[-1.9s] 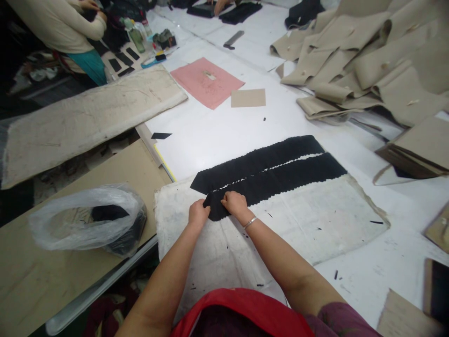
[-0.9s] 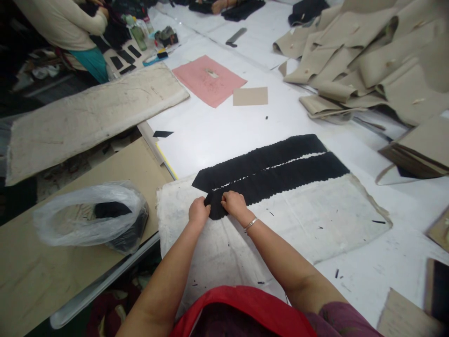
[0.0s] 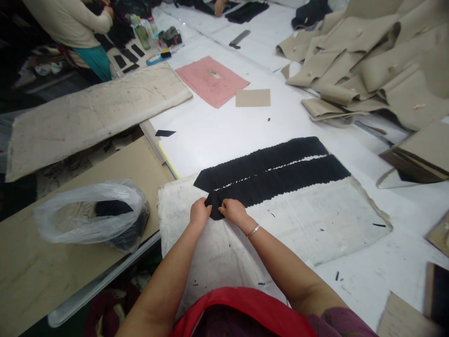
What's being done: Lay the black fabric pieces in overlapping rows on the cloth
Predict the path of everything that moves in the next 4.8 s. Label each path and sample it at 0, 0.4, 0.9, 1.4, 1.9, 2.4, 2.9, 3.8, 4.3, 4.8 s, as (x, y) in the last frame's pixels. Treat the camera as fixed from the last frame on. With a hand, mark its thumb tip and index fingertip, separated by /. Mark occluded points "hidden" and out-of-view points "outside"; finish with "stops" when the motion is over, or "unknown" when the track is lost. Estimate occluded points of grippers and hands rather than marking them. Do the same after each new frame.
stack of black fabric pieces: (214, 204) (214, 205) (213, 204) (206, 209) (202, 210) (200, 207) (193, 183) (199, 181) stops
left hand: (210, 206)/(208, 203) (210, 206)/(208, 203) (209, 206)/(208, 202) (204, 212)/(201, 209) (200, 210)/(199, 206) (198, 208)/(197, 203) (189, 187)/(189, 182) (194, 184)/(194, 181) stops
right hand: (220, 209)/(223, 210) (220, 210)/(223, 209) (215, 208)/(219, 205) (211, 216)/(212, 216) (210, 208)/(211, 216) (203, 209)/(209, 213) (206, 185)/(202, 184) (211, 186)/(205, 183) stops

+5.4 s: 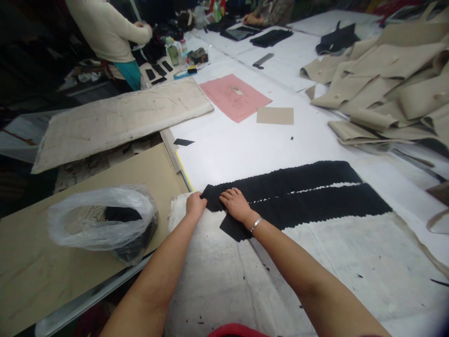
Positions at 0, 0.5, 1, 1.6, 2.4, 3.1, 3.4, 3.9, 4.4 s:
stack of black fabric pieces: (212, 198) (207, 202) (210, 213) (217, 202) (208, 196) stops
left hand: (203, 200)/(204, 198) (205, 204)/(205, 200) (215, 209)/(216, 205) (212, 209)/(213, 206) (202, 198)/(204, 195) (204, 200)/(205, 197) stops
right hand: (224, 202)/(218, 200) (217, 204)/(218, 193) (217, 208)/(219, 206) (214, 209)/(216, 206) (222, 203)/(216, 203) stops

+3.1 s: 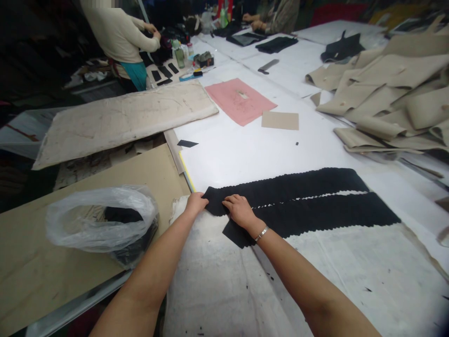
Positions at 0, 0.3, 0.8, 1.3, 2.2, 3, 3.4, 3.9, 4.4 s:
left hand: (207, 203)/(209, 201) (205, 204)/(208, 201) (206, 203)/(208, 201) (205, 203)/(206, 202) (203, 203)/(204, 201) (203, 203)/(201, 202) (202, 203)/(201, 201) (200, 204)/(200, 202) (199, 204)/(198, 203)

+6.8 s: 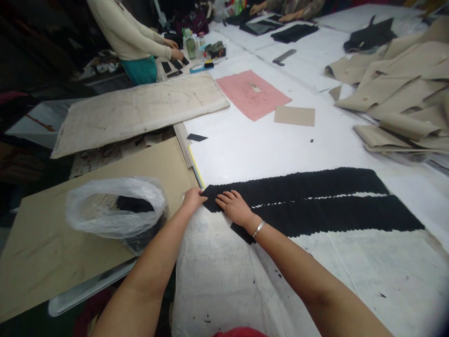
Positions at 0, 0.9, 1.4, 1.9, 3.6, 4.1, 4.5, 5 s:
translucent plastic bag: (118, 212) (118, 212) (118, 212) (118, 212) (113, 222) (124, 214) (119, 220) (116, 221)
left hand: (205, 199)/(204, 196) (202, 200)/(201, 197) (201, 200)/(199, 198) (200, 200)/(198, 198) (110, 224)/(115, 218) (121, 224)/(123, 217) (120, 250)/(127, 248) (119, 248)/(121, 240)

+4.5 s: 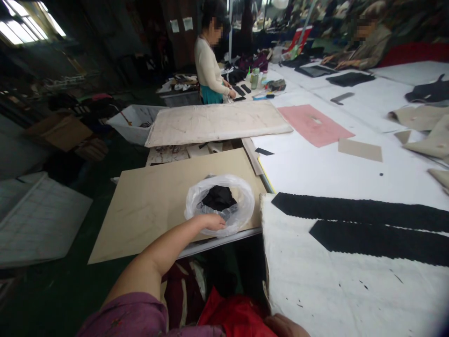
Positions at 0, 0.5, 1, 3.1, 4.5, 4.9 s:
stack of black fabric pieces: (219, 198) (219, 198) (218, 207) (229, 203) outside hidden
left hand: (225, 228)/(226, 229) (219, 227)/(216, 222) (212, 209)/(214, 210) (231, 200)/(232, 199) outside outside

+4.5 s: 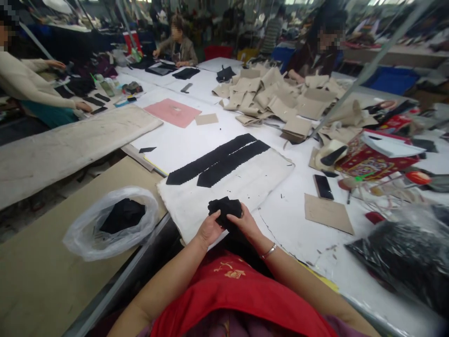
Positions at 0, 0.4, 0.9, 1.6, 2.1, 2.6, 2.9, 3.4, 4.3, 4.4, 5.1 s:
stack of black fabric pieces: (225, 211) (281, 208) (302, 215) (313, 213) (313, 217) (314, 215) (312, 217) (315, 219) (315, 221) (316, 221) (323, 217)
left hand: (220, 211)/(225, 207) (257, 200)/(270, 204) (286, 210)/(283, 206) (295, 220)/(297, 215) (294, 223)/(297, 221) (301, 222)/(299, 220) (296, 215)/(296, 219) (301, 216)/(299, 222) (303, 227)/(301, 224) (304, 225)/(301, 223) (299, 217)/(299, 214)
right hand: (229, 216)/(233, 204) (277, 215)/(278, 210) (295, 226)/(297, 221) (301, 223)/(305, 217) (300, 224)/(306, 217) (305, 226)/(305, 220) (305, 229)/(306, 222) (308, 231)/(313, 220) (305, 233)/(302, 226) (307, 234)/(304, 229) (320, 225)/(316, 222)

